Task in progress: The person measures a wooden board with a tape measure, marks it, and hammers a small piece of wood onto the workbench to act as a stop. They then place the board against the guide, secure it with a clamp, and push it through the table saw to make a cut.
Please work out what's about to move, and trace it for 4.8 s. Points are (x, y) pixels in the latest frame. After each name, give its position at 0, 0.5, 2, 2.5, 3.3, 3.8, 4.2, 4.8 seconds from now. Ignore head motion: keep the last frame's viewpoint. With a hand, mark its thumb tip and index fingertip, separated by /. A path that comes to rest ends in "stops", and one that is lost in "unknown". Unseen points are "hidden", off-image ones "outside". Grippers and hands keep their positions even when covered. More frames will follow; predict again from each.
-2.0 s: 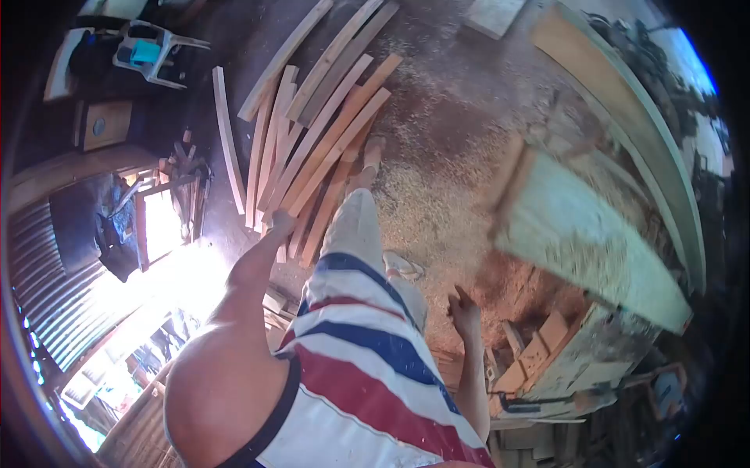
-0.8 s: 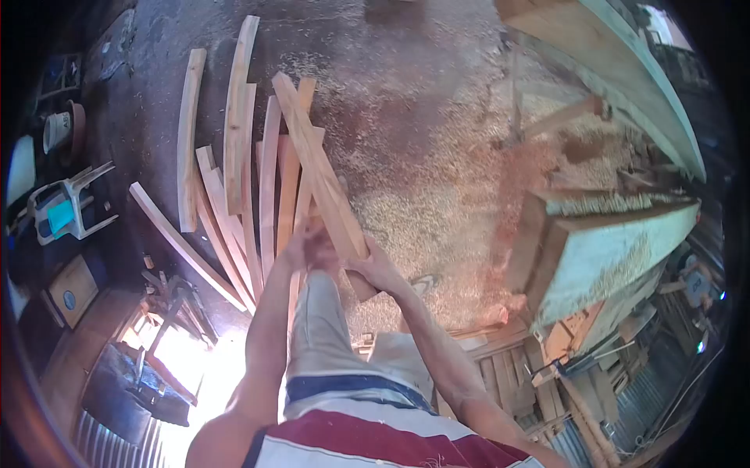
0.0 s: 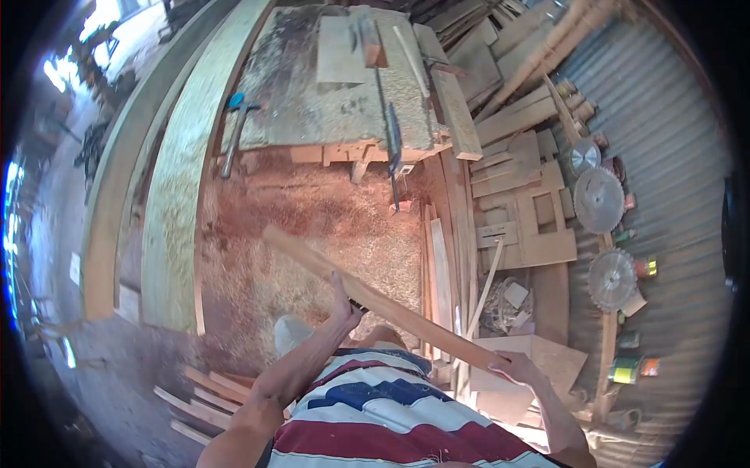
reddish-brown wooden board: (381, 304) (367, 156) (370, 111) (370, 105) (367, 89) (365, 79) (364, 67) (363, 61)
left hand: (334, 274)/(358, 278) (361, 115)/(352, 127) (374, 95)/(358, 83) (373, 87)/(354, 76) (371, 75)/(355, 67) (371, 68)/(354, 60) (370, 74)/(355, 67) (366, 68)/(354, 64)
right hand: (490, 366)/(493, 355) (383, 275)/(398, 252) (380, 187)/(382, 187) (379, 175)/(382, 174) (368, 176)/(383, 151) (367, 156)/(377, 131) (366, 149)/(376, 128) (364, 132)/(374, 112)

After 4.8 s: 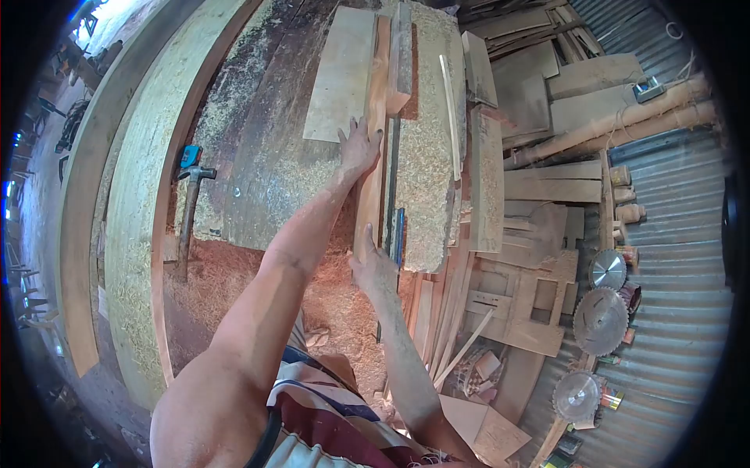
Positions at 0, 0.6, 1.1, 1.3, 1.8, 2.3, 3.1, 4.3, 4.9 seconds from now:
reddish-brown wooden board: (376, 123) (378, 92) (379, 78) (378, 72) (377, 51) (379, 49) (380, 36) (389, 36) (387, 31)
left hand: (380, 132)/(363, 115) (382, 111)/(366, 97) (374, 144)/(361, 128) (375, 134)/(363, 119) (376, 109)/(365, 97) (375, 106)/(368, 94) (369, 108)/(367, 105) (369, 93)/(366, 97) (370, 90)/(368, 94)
right hand: (354, 258)/(374, 224) (357, 230)/(375, 197) (357, 208)/(376, 178) (358, 198)/(378, 169) (361, 168)/(378, 138) (362, 148)/(379, 122) (371, 117)/(379, 97) (371, 101)/(385, 88) (348, 336)/(357, 317)

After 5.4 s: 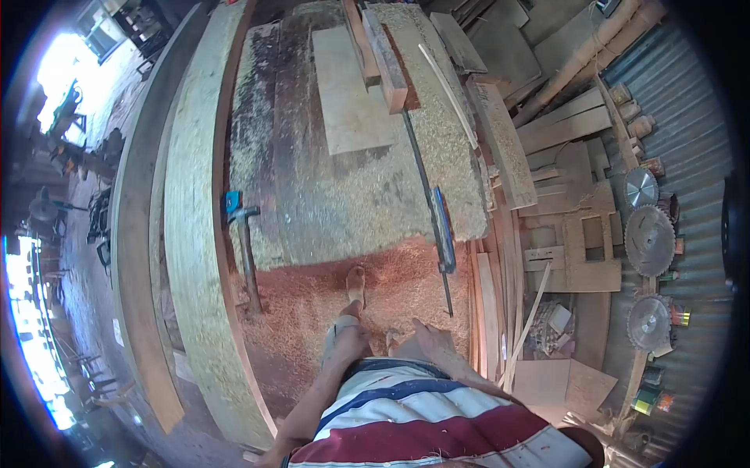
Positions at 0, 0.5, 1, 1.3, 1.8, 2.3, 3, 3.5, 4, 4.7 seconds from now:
pale wooden board with bark edge: hidden hidden (278, 454) (278, 454) (276, 459) outside (397, 425) (391, 429) (410, 307) (410, 268)
left hand: (370, 333)/(367, 339) (360, 443)/(364, 445) (341, 467)/outside (312, 459)/outside (305, 462)/(307, 463) outside/(303, 461) (359, 401)/(374, 385) (395, 386)/(405, 372) (424, 347)/(407, 318) (411, 230)/(379, 214)
right hand: (419, 335)/(416, 319) (385, 393)/(380, 382) (352, 414)/(355, 405) (332, 430)/(335, 424) (323, 431)/(326, 428) outside (476, 440)/(477, 404) outside (424, 381)/(457, 284) (440, 375)/(443, 358)

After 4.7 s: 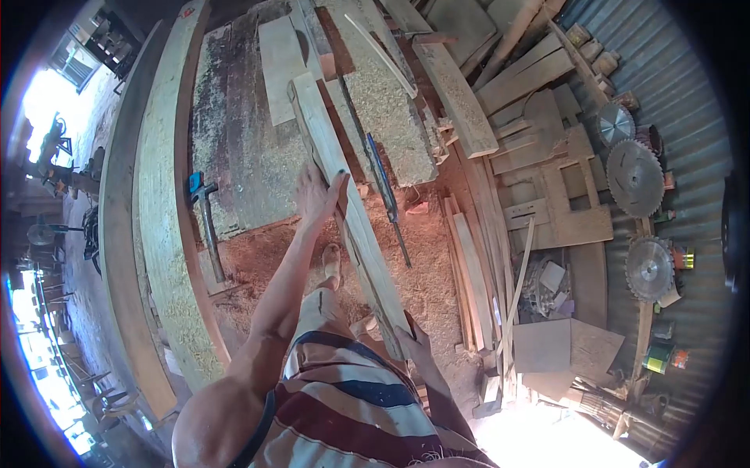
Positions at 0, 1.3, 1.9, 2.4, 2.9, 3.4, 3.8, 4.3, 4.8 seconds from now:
pale wooden board with bark edge: (352, 216) (343, 154) (334, 135) (327, 118) (324, 102) (318, 90) (313, 78) (305, 64) (302, 56)
left hand: (341, 174)/(310, 165) (334, 113)/(306, 107) (325, 92)/(301, 89) (331, 88)/(298, 81) (342, 119)/(311, 103) (336, 106)/(306, 92) (331, 87)/(301, 78) (325, 79)/(301, 69) (318, 105)/(309, 96)
right hand: (397, 329)/(403, 311) (379, 254)/(385, 245) (367, 226)/(374, 221) (359, 202)/(372, 206) (350, 172)/(360, 182) (346, 199)/(348, 169) (345, 176)/(341, 150) (335, 158)/(335, 131) (328, 132)/(326, 110)

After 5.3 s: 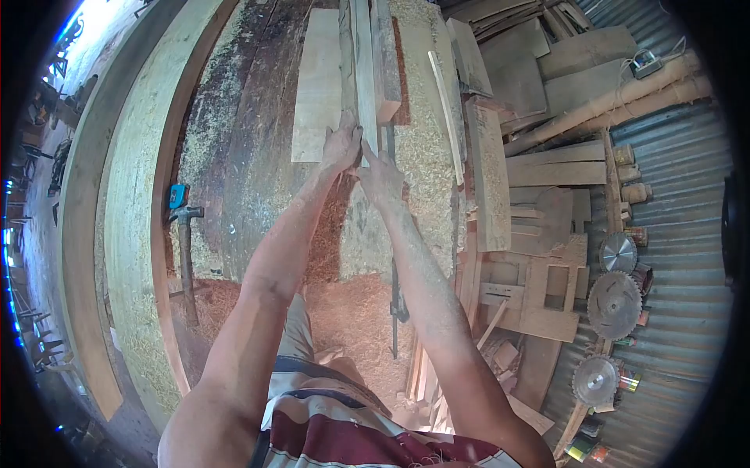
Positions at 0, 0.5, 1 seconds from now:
pale wooden board with bark edge: (361, 70) (358, 56) (357, 50)
right hand: (357, 170)/(368, 141) (362, 149)/(367, 122) (359, 125)/(365, 104)

